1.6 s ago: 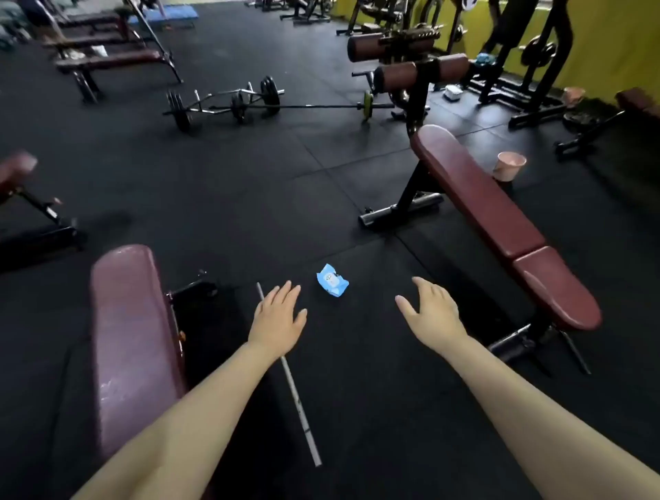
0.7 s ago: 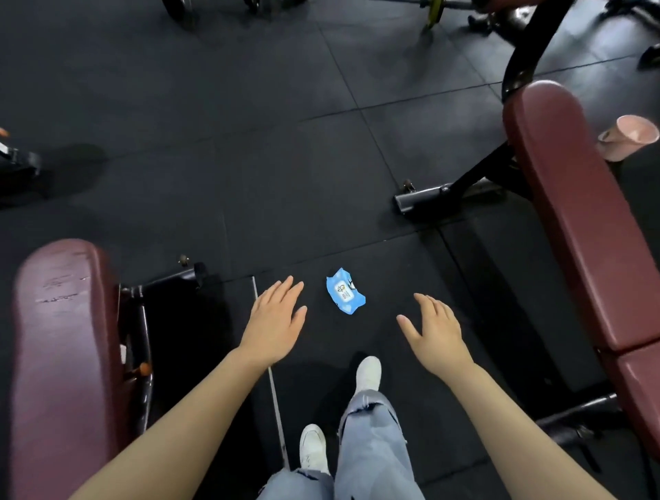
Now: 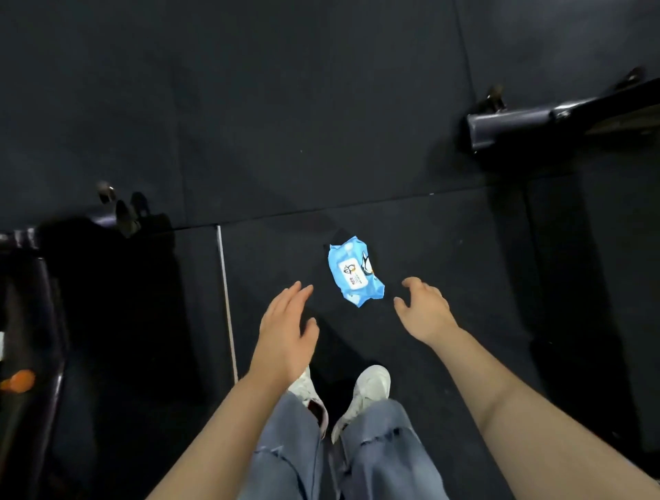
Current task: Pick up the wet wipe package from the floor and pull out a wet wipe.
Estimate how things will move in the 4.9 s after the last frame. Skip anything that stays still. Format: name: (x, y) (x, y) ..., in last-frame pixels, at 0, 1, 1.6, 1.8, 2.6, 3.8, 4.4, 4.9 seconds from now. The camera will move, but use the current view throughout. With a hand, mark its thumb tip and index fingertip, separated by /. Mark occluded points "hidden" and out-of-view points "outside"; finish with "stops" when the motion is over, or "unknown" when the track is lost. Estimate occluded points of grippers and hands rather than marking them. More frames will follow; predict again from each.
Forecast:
blue wet wipe package: (355, 272) (361, 268) (447, 265) hidden hidden hidden hidden hidden
left hand: (310, 318)/(308, 284) (325, 296)/(324, 277) (463, 293)/(384, 224) unknown
right hand: (398, 296)/(407, 281) (368, 267)/(371, 276) (484, 280)/(537, 374) unknown

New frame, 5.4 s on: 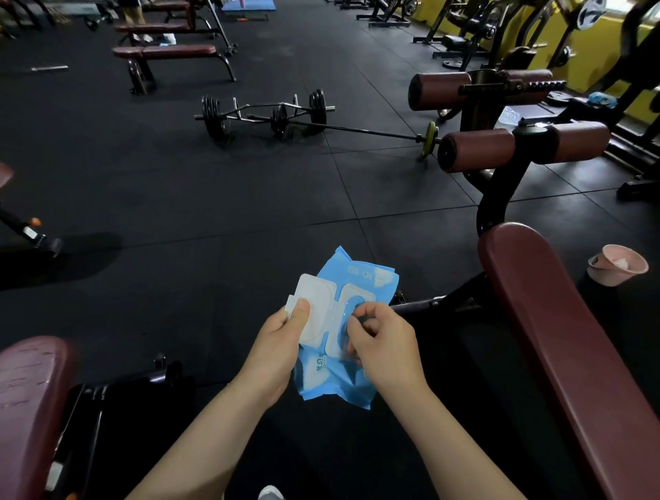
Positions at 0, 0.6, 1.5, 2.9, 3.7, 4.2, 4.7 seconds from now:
blue wet wipe package: (340, 328) (329, 328) (323, 332) (323, 335) (332, 343) (341, 346) (339, 338)
white wet wipe: hidden (355, 304) (340, 305) (374, 386) (372, 390) (389, 386) (385, 378)
left hand: (304, 299)/(326, 309) (289, 295)/(310, 302) (292, 300)/(300, 321) (283, 303)/(303, 307) (325, 325)/(334, 301) (340, 321)/(339, 310) (329, 308)/(324, 295)
right hand: (349, 317)/(351, 316) (382, 302)/(378, 312) (369, 301)/(359, 309) (347, 325)/(355, 342) (341, 321)/(355, 342) (347, 325)/(363, 343) (346, 318)/(352, 336)

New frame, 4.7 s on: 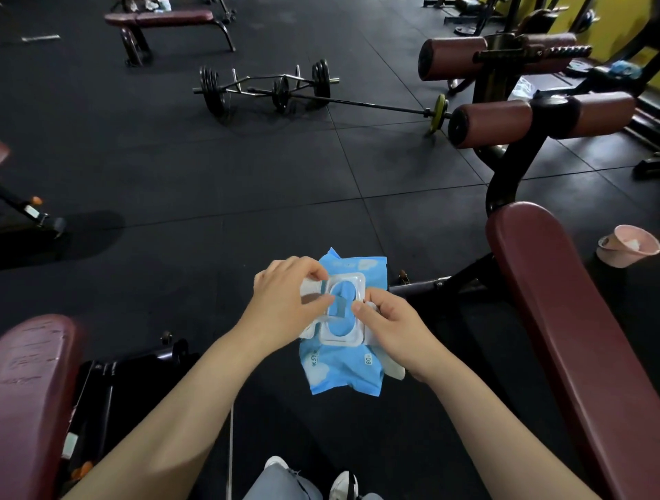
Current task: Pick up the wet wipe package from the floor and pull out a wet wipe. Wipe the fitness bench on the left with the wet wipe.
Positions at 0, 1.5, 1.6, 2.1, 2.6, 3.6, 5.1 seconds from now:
blue wet wipe package: (343, 323) (347, 344) (349, 337) (350, 335) (341, 333) (317, 390) (317, 390)
white wet wipe: (391, 364) hidden hidden hidden (382, 360) (338, 343) outside
left hand: (333, 292)/(328, 278) (336, 295)/(325, 299) (322, 284)/(329, 295) (338, 317)/(334, 321) (326, 317)/(322, 325) (314, 345)/(315, 317) outside
right hand: (351, 302)/(356, 320) (346, 307)/(353, 315) (351, 307)/(359, 317) (357, 298)/(350, 309) (352, 310)/(354, 306) (330, 325)/(322, 305) (5, 332)/outside

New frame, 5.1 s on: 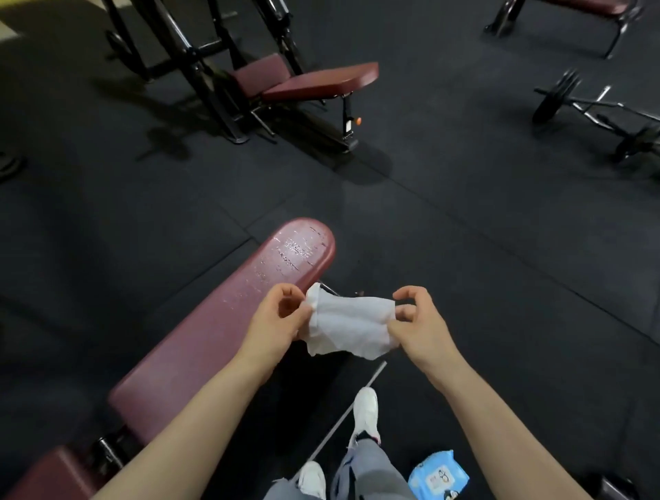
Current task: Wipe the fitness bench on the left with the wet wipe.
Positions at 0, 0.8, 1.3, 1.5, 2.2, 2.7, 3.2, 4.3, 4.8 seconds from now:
white wet wipe: (350, 323) (329, 223) (297, 190) (302, 209) (295, 218) (220, 291) (303, 215) (235, 310) (255, 281)
left hand: (307, 307)/(306, 298) (307, 219)/(304, 232) (302, 205)/(303, 200) (276, 214)/(279, 208) (279, 276)/(274, 271) (242, 307)/(234, 303) (257, 303)/(246, 298) (265, 328)/(251, 321) (268, 334)/(253, 325)
right hand: (394, 323)/(393, 297) (351, 217)/(354, 226) (299, 185)/(291, 196) (310, 209)/(302, 208) (300, 222)/(293, 222) (224, 296)/(220, 301) (308, 216)/(302, 215) (244, 311)/(240, 317) (265, 288)/(257, 290)

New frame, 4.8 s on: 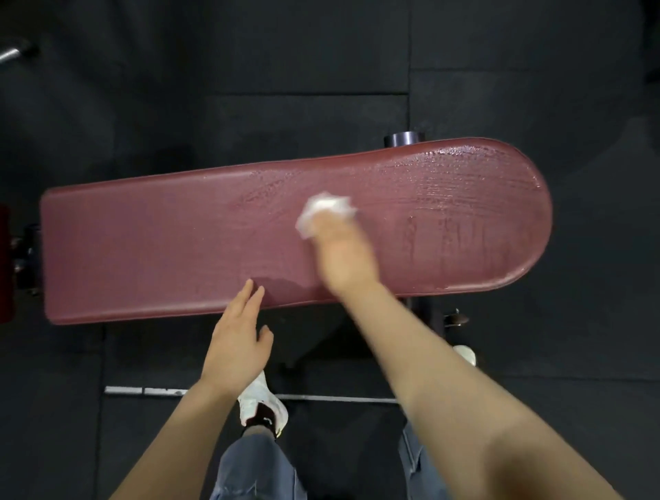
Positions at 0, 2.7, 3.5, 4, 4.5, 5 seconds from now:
white wet wipe: (324, 211) (288, 271) (473, 285) (279, 290) (475, 280) (429, 256)
left hand: (264, 327)/(259, 285) (232, 342)/(215, 297) (279, 338)/(267, 292) (262, 340)/(249, 294) (299, 325)/(293, 281) (283, 319)/(275, 274)
right hand: (328, 242)/(315, 230) (288, 295)/(282, 271) (450, 295)/(466, 274) (305, 325)/(290, 317) (522, 310)/(474, 289) (443, 274)/(426, 248)

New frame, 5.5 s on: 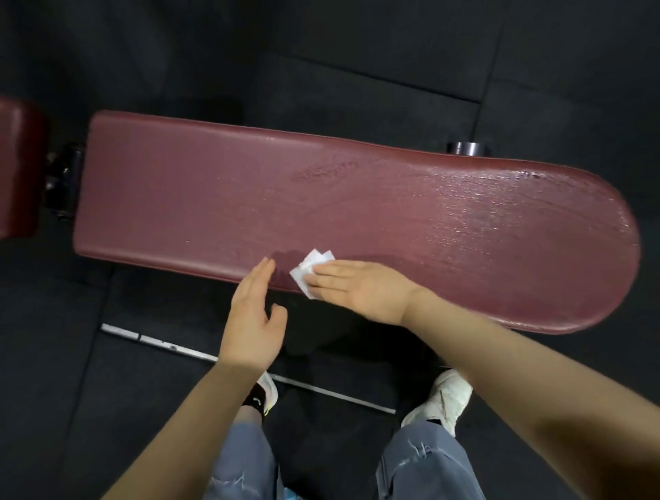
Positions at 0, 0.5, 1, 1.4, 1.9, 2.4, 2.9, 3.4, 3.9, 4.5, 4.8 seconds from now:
white wet wipe: (311, 272) (325, 278) (373, 309) (405, 156) (423, 168) (441, 180) (478, 264) (478, 305) (525, 172) (555, 156) (559, 306)
left hand: (271, 305)/(271, 258) (293, 299)/(294, 252) (334, 283)/(335, 237) (339, 285)/(341, 239) (365, 286)/(372, 240) (374, 302)/(373, 244) (373, 294)/(372, 245) (422, 295)/(429, 244) (437, 298)/(444, 243) (440, 310)/(441, 245) (444, 312)/(444, 245)
right hand: (339, 290)/(315, 284) (344, 298)/(322, 293) (399, 333)/(371, 319) (423, 159)/(407, 145) (438, 170)/(425, 147) (470, 180)/(453, 163) (504, 264)/(479, 246) (505, 328)/(491, 297) (547, 176)/(543, 173) (575, 164)/(575, 150) (570, 318)/(565, 312)

